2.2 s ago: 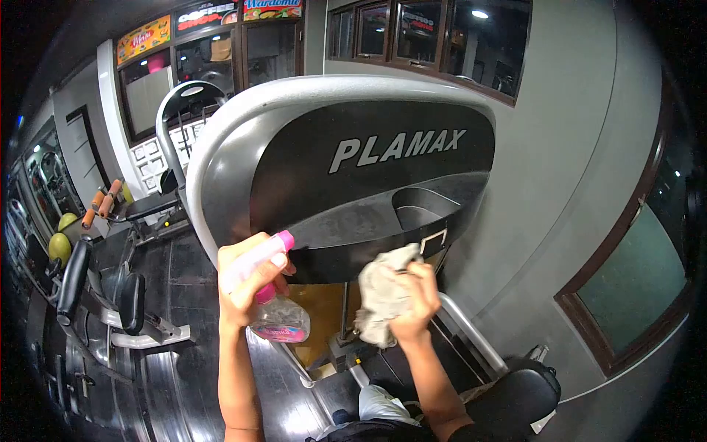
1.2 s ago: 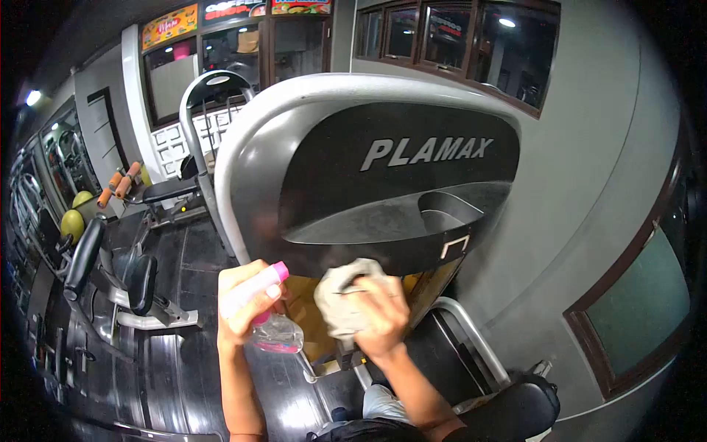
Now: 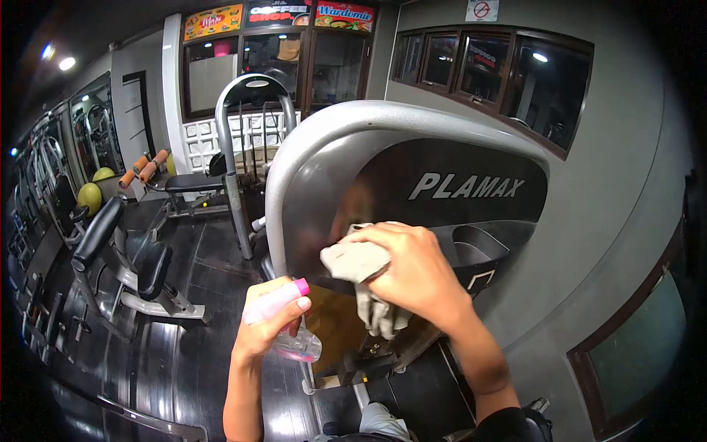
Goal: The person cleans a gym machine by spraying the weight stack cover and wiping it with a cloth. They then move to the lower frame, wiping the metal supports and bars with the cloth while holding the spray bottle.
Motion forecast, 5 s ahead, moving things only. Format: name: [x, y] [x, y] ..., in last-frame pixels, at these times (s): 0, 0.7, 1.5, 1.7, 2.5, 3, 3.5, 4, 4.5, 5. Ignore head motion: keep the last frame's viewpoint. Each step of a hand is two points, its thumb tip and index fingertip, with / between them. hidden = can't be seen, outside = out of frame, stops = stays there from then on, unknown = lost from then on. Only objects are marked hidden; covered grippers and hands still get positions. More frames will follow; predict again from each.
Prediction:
clear spray bottle with pink nozzle: [287, 326] [271, 296] [320, 226] [322, 222] [258, 144] [258, 115] [258, 122] [264, 134] [271, 138] [264, 142]
beige cleaning cloth: [366, 275] [386, 237] [409, 190] [437, 174] [399, 121] [441, 128] [437, 126] [412, 109] [298, 155] [293, 141]
left hand: [308, 299]/[300, 307] [301, 255]/[296, 266] [332, 175]/[325, 195] [333, 168]/[325, 188] [307, 103]/[308, 133] [323, 78]/[320, 101] [302, 97]/[306, 124] [289, 115]/[302, 140] [294, 116]/[298, 139] [269, 122]/[281, 151]
right hand: [359, 263]/[354, 240] [387, 221]/[364, 206] [421, 195]/[418, 182] [437, 170]/[435, 156] [391, 127]/[382, 89] [430, 110]/[428, 91] [427, 107]/[422, 89] [400, 106]/[401, 91] [312, 162]/[319, 122] [290, 154]/[295, 129]

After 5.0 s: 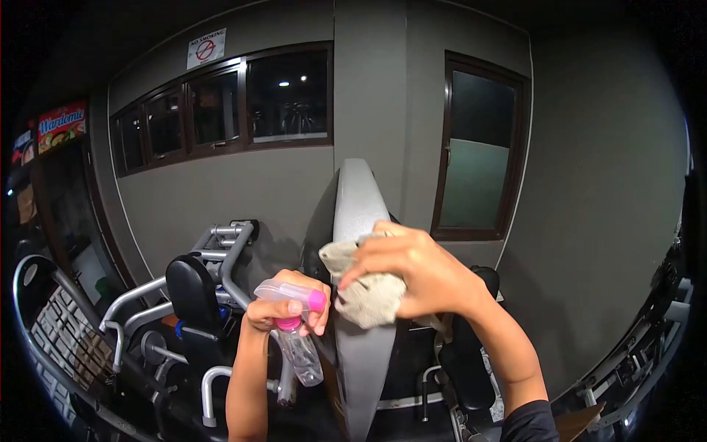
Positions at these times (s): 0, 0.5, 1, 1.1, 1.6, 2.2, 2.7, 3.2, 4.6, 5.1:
clear spray bottle with pink nozzle: [293, 331] [307, 354] [340, 377] [345, 377] [353, 374] [359, 380] [369, 392] [369, 394] [315, 370] [276, 346]
beige cleaning cloth: [366, 290] [410, 247] [415, 263] [409, 248] [413, 315] [408, 330] [396, 349] [387, 362] [428, 338] [396, 298]
left hand: [295, 306]/[309, 320] [317, 338]/[327, 341] [347, 351]/[356, 354] [356, 352]/[360, 357] [350, 351]/[358, 352] [345, 355]/[353, 353] [359, 372]/[365, 369] [360, 380]/[362, 376] [337, 318]/[337, 331] [297, 305]/[311, 317]
right hand: [375, 299]/[353, 282] [395, 238]/[394, 210] [404, 258]/[404, 231] [401, 248]/[399, 221] [396, 316]/[405, 294] [392, 335]/[401, 313] [390, 355]/[391, 340] [376, 371]/[381, 354] [422, 344]/[423, 317] [392, 304]/[397, 268]

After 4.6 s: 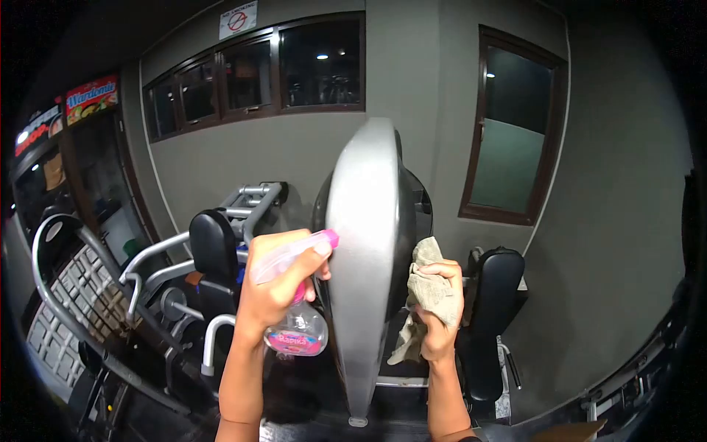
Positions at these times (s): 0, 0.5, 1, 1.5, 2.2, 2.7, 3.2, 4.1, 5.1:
clear spray bottle with pink nozzle: [295, 302] [266, 276] [263, 284] [258, 288] [264, 294] [267, 315] [257, 349] [274, 323] [283, 332]
beige cleaning cloth: [428, 293] [389, 233] [367, 274] [339, 235] [386, 244] [382, 263] [352, 329] [361, 318] [364, 337]
left hand: [324, 246]/[326, 265] [289, 233]/[304, 251] [283, 248]/[296, 267] [276, 252]/[292, 271] [281, 261]/[298, 277] [282, 281]/[301, 297] [265, 313]/[286, 323] [293, 298]/[307, 314] [302, 315]/[313, 329]
right hand: [420, 299]/[425, 269] [387, 242]/[391, 197] [371, 283]/[362, 249] [353, 255]/[327, 210] [373, 246]/[394, 215] [384, 273]/[388, 234] [358, 331]/[341, 308] [367, 315]/[374, 297] [371, 336]/[379, 321]

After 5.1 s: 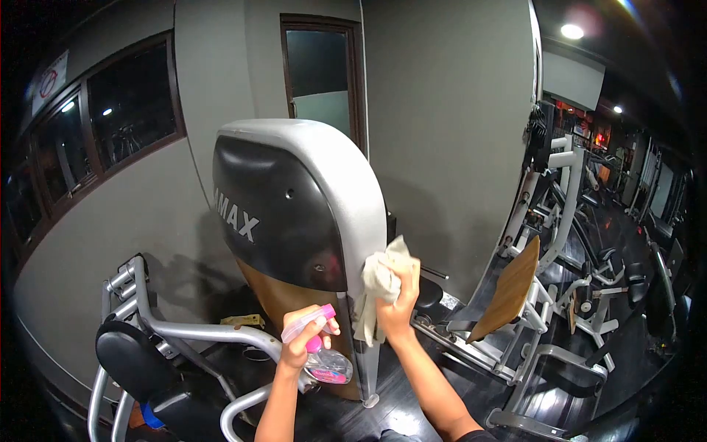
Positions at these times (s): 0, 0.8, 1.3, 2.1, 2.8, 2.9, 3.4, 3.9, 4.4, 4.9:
clear spray bottle with pink nozzle: [317, 348] [329, 360] [342, 374] [337, 377] [342, 381] [342, 381] [343, 382] [341, 385] [333, 391] [334, 393]
beige cleaning cloth: [380, 283] [379, 297] [366, 288] [356, 330] [374, 328] [378, 335] [380, 322] [363, 334] [356, 347] [369, 368]
left hand: [320, 315]/[333, 321] [326, 332]/[337, 335] [334, 345]/[345, 347] [339, 354]/[338, 351] [351, 363]/[348, 361] [350, 364]/[346, 361] [350, 368]/[345, 366] [344, 368]/[339, 368] [334, 373]/[329, 373] [337, 377]/[333, 376]
right hand: [380, 280]/[382, 259] [376, 300]/[381, 277] [356, 296]/[366, 271] [349, 335]/[350, 320] [364, 327]/[375, 310] [371, 336]/[377, 321] [378, 316]/[380, 300] [356, 337]/[364, 315] [351, 352]/[351, 332] [367, 368]/[367, 355]

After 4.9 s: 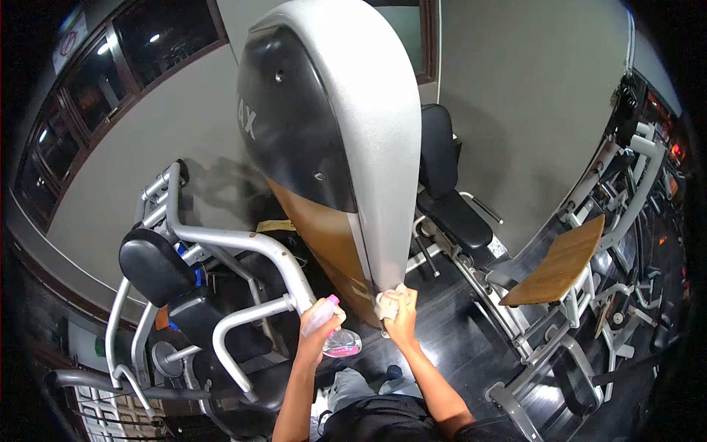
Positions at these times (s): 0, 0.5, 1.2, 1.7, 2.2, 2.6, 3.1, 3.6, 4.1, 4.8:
clear spray bottle with pink nozzle: [334, 330] [340, 318] [341, 312] [341, 313] [340, 313] [341, 313] [344, 313] [356, 329] [363, 333] [354, 344]
beige cleaning cloth: [387, 306] [386, 289] [407, 268] [391, 307] [380, 308] [373, 311] [385, 311] [398, 299] [388, 319] [387, 320]
left hand: [342, 313]/[338, 310] [346, 298]/[346, 297] [342, 288]/[345, 290] [344, 290]/[346, 293] [343, 288]/[344, 295] [344, 289]/[344, 294] [349, 293]/[348, 299] [363, 309]/[361, 314] [369, 318]/[367, 324] [358, 328]/[358, 333]
right hand: [384, 306]/[389, 291] [388, 283]/[401, 271] [407, 268]/[408, 257] [406, 290]/[404, 289] [390, 307]/[397, 303] [394, 299]/[391, 302] [391, 304]/[396, 302] [400, 296]/[406, 293] [396, 311]/[399, 308] [388, 315]/[385, 309]

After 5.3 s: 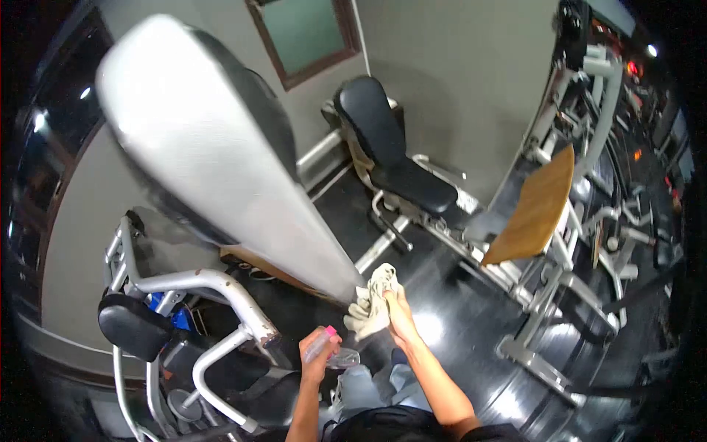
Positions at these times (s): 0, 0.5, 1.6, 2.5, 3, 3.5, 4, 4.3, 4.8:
clear spray bottle with pink nozzle: [334, 352] [210, 352] [101, 231] [107, 231] [110, 232] [114, 236] [117, 238] stops
beige cleaning cloth: [373, 301] [321, 283] [103, 224] [128, 92] [116, 101] [133, 161] [124, 155] [112, 108] [113, 140]
left hand: [335, 334]/[338, 338] [192, 320]/[201, 315] [77, 177]/[91, 174] [95, 197]/[104, 194] [101, 200]/[111, 206] [105, 206]/[115, 205] [107, 208]/[117, 206] unknown
right hand: [386, 288]/[383, 279] [320, 265]/[309, 238] [109, 233]/[91, 200] [128, 83]/[121, 72] [116, 95]/[108, 82] [141, 161]/[126, 152] [133, 159]/[117, 146] [115, 107]/[103, 91] [121, 144]/[104, 127]

